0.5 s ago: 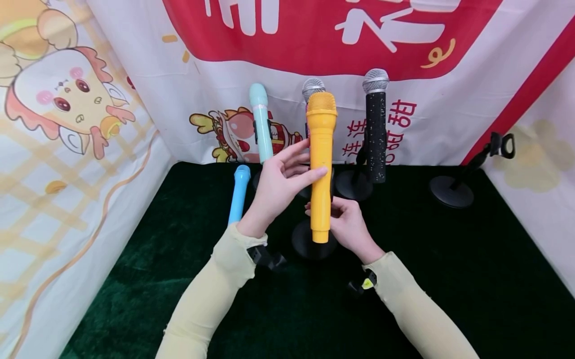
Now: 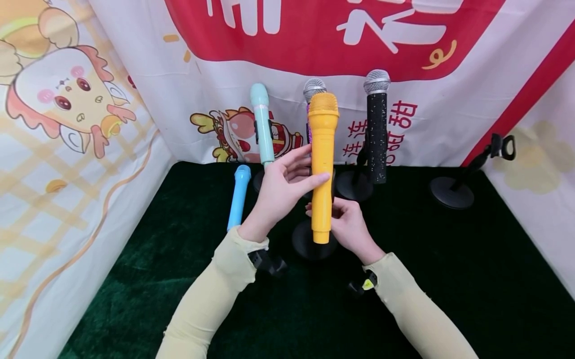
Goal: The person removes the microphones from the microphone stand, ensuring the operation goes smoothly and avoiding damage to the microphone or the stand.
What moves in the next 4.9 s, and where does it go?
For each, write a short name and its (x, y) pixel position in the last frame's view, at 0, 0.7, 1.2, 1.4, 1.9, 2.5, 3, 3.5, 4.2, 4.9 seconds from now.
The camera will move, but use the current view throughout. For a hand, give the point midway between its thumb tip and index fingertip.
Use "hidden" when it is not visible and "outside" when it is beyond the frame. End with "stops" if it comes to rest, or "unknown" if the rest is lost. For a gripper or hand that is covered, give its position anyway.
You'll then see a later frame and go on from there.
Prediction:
yellow microphone: (323, 168) (323, 167) (324, 164) (324, 163) (324, 158) (324, 152) (324, 147) stops
left hand: (315, 159) (316, 157) (317, 155) (317, 153) (317, 148) (318, 143) (317, 137) (317, 134) (316, 144) (315, 152)

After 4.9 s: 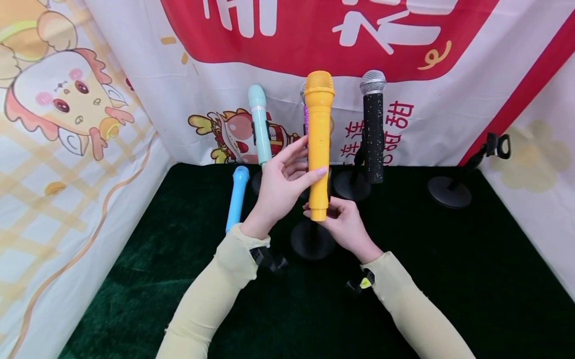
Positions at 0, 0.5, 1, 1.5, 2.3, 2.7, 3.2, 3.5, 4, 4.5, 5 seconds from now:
yellow microphone: (319, 146) (318, 139) (318, 128) (307, 93) (259, 102) (247, 116) (232, 132) (229, 143) (226, 153) (222, 168) (220, 178)
left hand: (312, 152) (313, 146) (311, 135) (301, 108) (256, 110) (246, 122) (236, 136) (231, 145) (229, 157) (223, 169) (219, 178)

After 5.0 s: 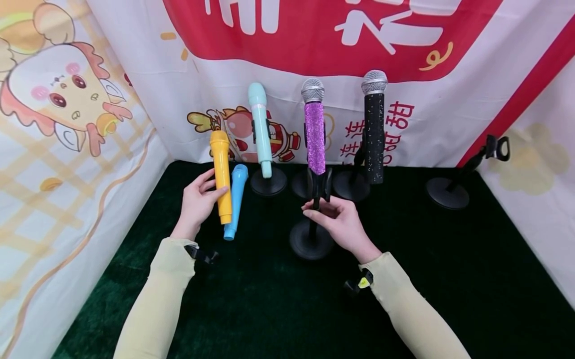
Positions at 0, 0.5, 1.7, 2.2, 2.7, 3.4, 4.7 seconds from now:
yellow microphone: (222, 177) (216, 185) (218, 201) stops
left hand: (218, 176) (211, 184) (212, 199) (215, 178) (248, 175) (298, 184) (312, 191)

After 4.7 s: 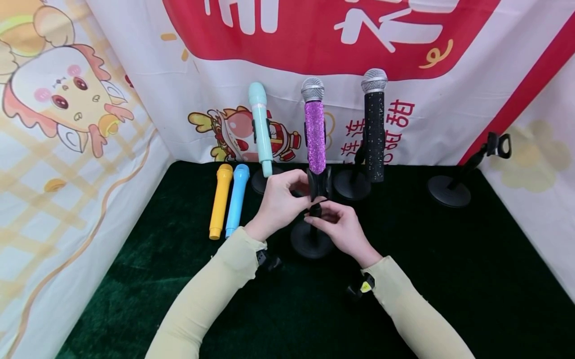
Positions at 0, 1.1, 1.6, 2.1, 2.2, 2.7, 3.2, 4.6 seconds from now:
left hand: (312, 190) (315, 194) (314, 195) (315, 197) (315, 197) (314, 198) (314, 200) (320, 198)

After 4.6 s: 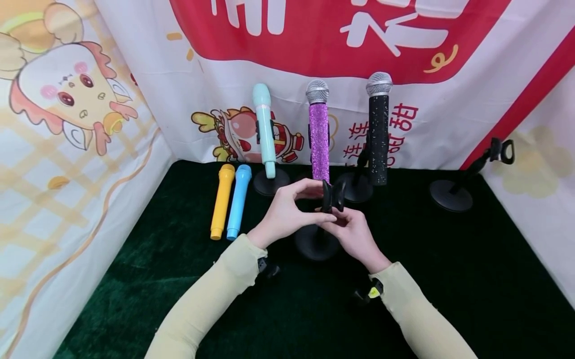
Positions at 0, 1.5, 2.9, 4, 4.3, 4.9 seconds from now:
black microphone stand: (323, 221) (422, 196) (419, 175) stops
black glitter microphone: (378, 130) (378, 130) (378, 133) (383, 162) (366, 179) (335, 181)
black microphone stand: (359, 173) (359, 173) (359, 172) (362, 203) (347, 215) (321, 227)
left hand: (324, 201) (349, 205) (359, 167) (363, 190) (348, 202) (326, 207)
right hand: (314, 215) (412, 186) (407, 169) (408, 169) (410, 173) (401, 189)

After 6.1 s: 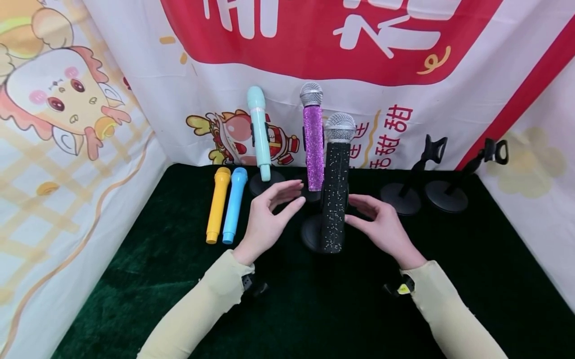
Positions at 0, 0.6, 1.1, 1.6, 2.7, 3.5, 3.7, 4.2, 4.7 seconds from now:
black glitter microphone: (336, 183) (336, 183) (336, 183) (336, 182) (337, 181) (338, 173) stops
left hand: (297, 190) (314, 171) (325, 167) (330, 166) (332, 163) (334, 155) (334, 153) (331, 149) (331, 158)
right hand: (341, 205) (325, 212) (323, 212) stops

